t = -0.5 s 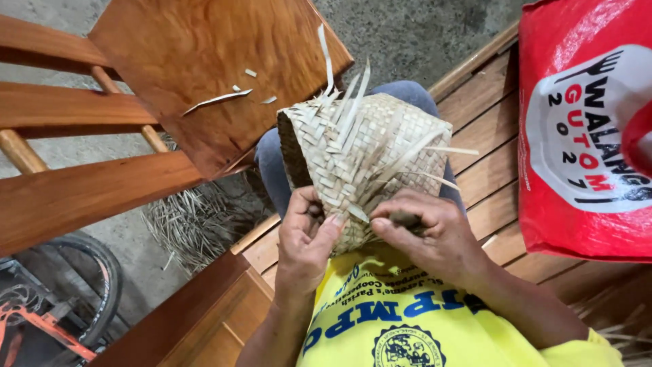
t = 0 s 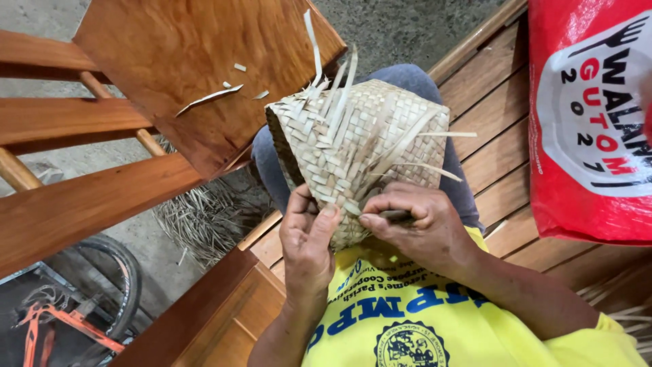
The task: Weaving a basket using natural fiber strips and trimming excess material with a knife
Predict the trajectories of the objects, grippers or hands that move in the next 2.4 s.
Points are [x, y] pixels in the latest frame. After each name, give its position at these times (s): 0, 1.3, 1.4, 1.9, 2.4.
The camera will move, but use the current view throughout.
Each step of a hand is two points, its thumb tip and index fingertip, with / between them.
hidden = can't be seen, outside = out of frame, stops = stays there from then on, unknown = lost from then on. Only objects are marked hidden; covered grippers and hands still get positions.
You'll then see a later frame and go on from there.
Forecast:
woven palm-leaf basket: [354, 151] [361, 137] stops
small knife: [395, 215] [395, 240] [402, 234] [417, 212] [413, 214]
left hand: [334, 209]/[323, 185] [344, 192]/[348, 189] [341, 192]/[344, 184] [339, 191]/[342, 187] [346, 191]/[350, 183]
right hand: [361, 220]/[365, 221] [369, 222]/[372, 216] [369, 217]/[376, 215] [379, 204]/[377, 198] [389, 203]/[375, 195]

